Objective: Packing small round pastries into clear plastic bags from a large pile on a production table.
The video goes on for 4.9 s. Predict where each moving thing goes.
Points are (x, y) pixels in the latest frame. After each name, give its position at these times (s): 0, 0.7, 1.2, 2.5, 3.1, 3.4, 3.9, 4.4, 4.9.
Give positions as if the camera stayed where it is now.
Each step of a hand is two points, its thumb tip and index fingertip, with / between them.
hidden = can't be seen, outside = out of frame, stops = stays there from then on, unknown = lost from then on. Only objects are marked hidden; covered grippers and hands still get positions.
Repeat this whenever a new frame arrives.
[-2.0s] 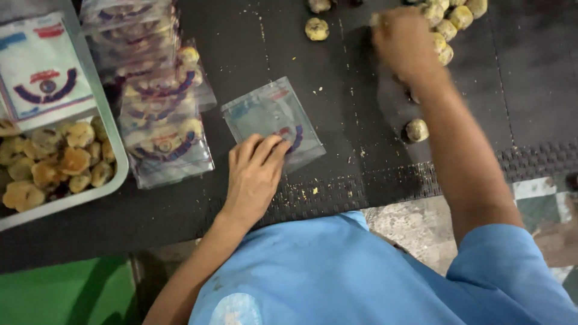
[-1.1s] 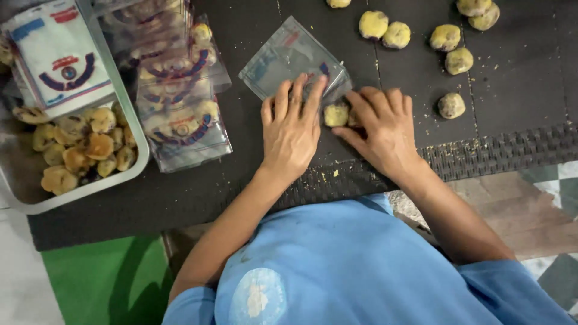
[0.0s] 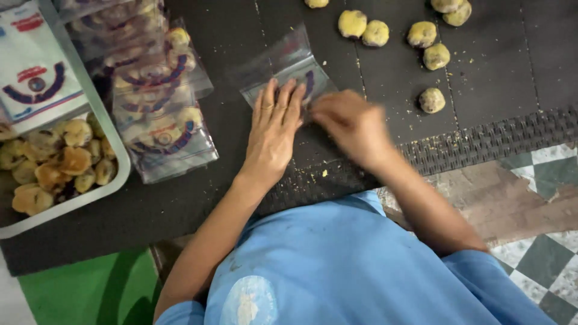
clear printed plastic bag: (282, 77) (281, 74) (278, 71) (275, 73) (284, 71) (282, 70) (274, 71) (280, 72) (268, 71)
round yellow pastry: (376, 33) (342, 104) (314, 94) (282, 47) (293, 45) (290, 45) (286, 46) (288, 49) (278, 48)
round yellow pastry: (422, 34) (422, 34) (422, 34) (422, 34) (422, 34) (417, 29) (304, 91) (291, 87) (279, 84)
round yellow pastry: (436, 56) (436, 56) (436, 56) (436, 56) (436, 56) (436, 56) (436, 56) (355, 106) (311, 90)
left hand: (305, 118)/(303, 87) (302, 112)/(305, 81) (294, 109)/(304, 84) (276, 118)/(291, 77) (302, 101)/(300, 73) (296, 110)/(306, 76) (303, 104)/(303, 75) (307, 100)/(311, 77) (292, 109)/(297, 80)
right hand: (321, 109)/(323, 103) (340, 109)/(355, 93) (317, 108)/(329, 95) (353, 40)/(353, 16) (362, 87)/(368, 77) (410, 38)/(426, 23) (330, 110)/(334, 99) (349, 118)/(365, 99) (313, 111)/(325, 84)

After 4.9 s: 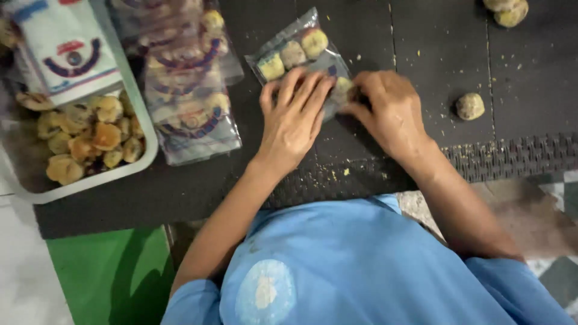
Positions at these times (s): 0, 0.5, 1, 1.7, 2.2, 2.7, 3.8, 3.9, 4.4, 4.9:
clear printed plastic bag: (301, 65) (291, 66) (292, 65) (294, 64) (295, 65) (296, 65) (292, 74) (286, 71) (278, 76) (280, 75)
round yellow pastry: (270, 66) (264, 52) (265, 53) (265, 51) (266, 54) (267, 51) (264, 52) (260, 52) (255, 65) hidden
round purple-tinged pastry: (293, 54) (288, 46) (288, 44) (288, 40) (289, 41) (289, 39) (288, 45) (282, 44) (276, 54) hidden
round yellow pastry: (314, 42) (312, 39) (313, 37) (314, 32) (313, 33) (315, 35) (313, 40) (307, 36) (301, 48) hidden
round yellow pastry: hidden (268, 81) (267, 82) hidden hidden hidden (261, 85) (255, 84) (246, 100) hidden
round yellow pastry: (310, 80) (297, 76) hidden hidden hidden hidden (287, 75) (281, 73) (275, 85) hidden
round yellow pastry: (342, 88) (322, 82) (324, 77) (327, 70) (327, 67) (329, 68) hidden hidden (293, 84) hidden
left hand: (321, 106)/(329, 77) (278, 102)/(286, 94) (325, 77)/(328, 66) (317, 97)/(318, 61) (317, 77)/(317, 57) (327, 63)/(319, 64) (268, 109)/(272, 102) (267, 109)/(271, 105) (277, 113)/(275, 118) outside
right hand: (341, 109)/(357, 83) (337, 96)/(332, 91) (344, 99)/(336, 92) (343, 94)/(343, 81) (346, 88)/(347, 94) (346, 92)/(347, 98) (306, 85)/(293, 68) (304, 78)/(286, 64) (282, 133)/(265, 105) (284, 36)/(273, 45)

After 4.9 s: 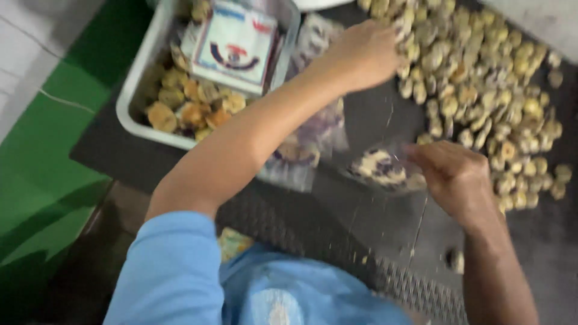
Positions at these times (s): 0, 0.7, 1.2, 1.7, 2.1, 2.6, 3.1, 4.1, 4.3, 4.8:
clear printed plastic bag: (387, 169) (337, 32) (343, 38) (343, 38) (343, 38) (343, 38) (343, 38) hidden hidden hidden
clear printed plastic bag: hidden hidden (239, 43) (240, 40) (354, 137) (400, 170) (375, 179) (381, 181) (382, 184) (378, 181)
left hand: (396, 61)/(388, 54) (318, 76)/(317, 77) (219, 81)/(233, 59) (231, 45)/(216, 44) (368, 175)/(360, 176) (417, 198)/(414, 202) (381, 215)/(395, 202) (395, 219)/(409, 201) (393, 226)/(410, 206) (384, 215)/(404, 204)
right hand: (418, 154)/(410, 154) (338, 45)/(330, 40) (361, 166)/(354, 154) (370, 220)/(368, 211) (384, 185)/(382, 173) (488, 175)/(525, 172) (487, 200)/(486, 198) (396, 226)/(406, 215) (391, 228)/(399, 219) (462, 224)/(472, 217)

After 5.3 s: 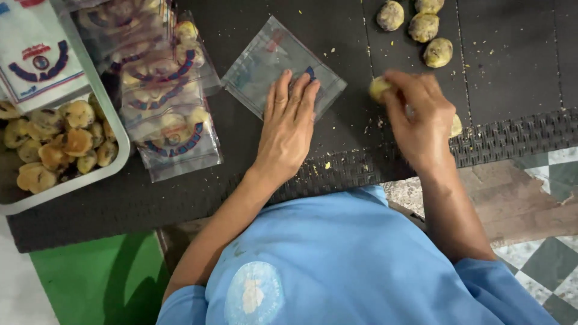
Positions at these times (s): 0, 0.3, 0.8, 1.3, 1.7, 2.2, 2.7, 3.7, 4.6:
clear printed plastic bag: (284, 78) (281, 73) (279, 74) (277, 73) (279, 73) (279, 73) (269, 67) (277, 77) (278, 76)
round pastry with browned underside: (438, 52) (438, 52) (414, 71) (349, 111) (353, 108) (349, 110) (297, 117) hidden hidden
round purple-tinged pastry: (390, 15) (390, 15) (390, 15) (390, 15) (390, 15) (390, 15) (390, 15) (389, 12) (370, 57)
right hand: (381, 95)/(385, 75) (326, 102)/(328, 97) (407, 73)/(414, 62) (362, 116)/(355, 100) (362, 113)/(345, 96) (353, 111)/(341, 101) (287, 111)/(287, 116) (386, 16)/(392, 1) (375, 60)/(374, 45)

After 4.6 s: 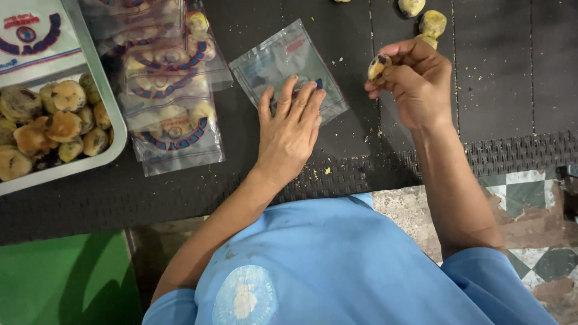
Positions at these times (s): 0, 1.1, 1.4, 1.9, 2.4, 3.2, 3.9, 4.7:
clear printed plastic bag: (289, 77) (284, 73) (288, 78) (288, 69) (291, 67) (296, 56) stops
round purple-flecked pastry: hidden hidden hidden hidden (267, 49) (263, 56) stops
round yellow pastry: hidden hidden hidden (292, 88) (291, 46) (284, 43) stops
round purple-tinged pastry: (378, 68) (330, 111) (331, 109) (319, 86) (317, 51) (304, 27) stops
round purple-flecked pastry: (426, 42) (426, 42) (426, 42) (426, 42) (426, 42) (422, 58) (417, 76) (406, 47)
round yellow pastry: (433, 23) (433, 23) (433, 23) (433, 23) (433, 23) (427, 18) (422, 45) (440, 54)
left hand: (316, 114)/(321, 93) (314, 114)/(318, 88) (318, 118)/(322, 90) (293, 110)/(283, 87) (267, 106)/(279, 72) (309, 105)/(314, 73) (307, 105)/(310, 76) (307, 105)/(311, 77)
right hand: (383, 71)/(384, 57) (338, 123)/(335, 122) (329, 117)/(343, 98) (328, 98)/(328, 101) (331, 106)/(322, 68) (427, 21)/(441, 18) (417, 80)/(410, 59) (415, 57)/(419, 36)

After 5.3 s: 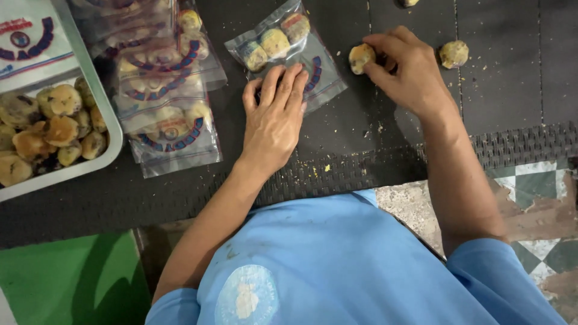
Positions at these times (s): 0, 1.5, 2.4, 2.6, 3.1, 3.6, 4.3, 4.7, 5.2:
clear printed plastic bag: (284, 58) (287, 55) (272, 73) (276, 70) (285, 61) (287, 59) (277, 59) (275, 63) (261, 55)
round purple-flecked pastry: (254, 57) (257, 58) hidden hidden (254, 55) (255, 57) (245, 58) (245, 58) (230, 48)
round yellow pastry: (275, 42) (277, 45) hidden hidden (277, 44) (276, 45) (267, 47) (267, 48) (252, 36)
round purple-tinged pastry: (295, 27) (298, 29) hidden hidden (299, 30) (297, 29) (288, 33) (289, 33) (273, 20)
round purple-flecked pastry: (362, 58) (309, 92) hidden hidden hidden hidden hidden hidden hidden
round yellow pastry: (453, 54) (453, 54) (194, 47) outside (19, 72) stops
round pale yellow pastry: outside outside outside outside outside (317, 100) (305, 101) (297, 101) (285, 85)
round yellow pastry: outside outside outside outside outside (345, 14) (357, 61) (325, 97) (304, 68)
left hand: (303, 102)/(305, 73) (307, 97)/(306, 72) (299, 111)/(304, 102) (296, 110)/(301, 98) (306, 99)/(311, 77) (309, 94)/(313, 73) (309, 95)/(310, 71) (300, 103)/(301, 77) (277, 97)/(283, 70)
right hand: (370, 63)/(366, 39) (331, 115)/(319, 102) (178, 72)/(183, 44) (173, 42)/outside outside (319, 115)/(328, 96) (348, 59)/(366, 56) (316, 112)/(336, 79) (306, 78)/(316, 73)

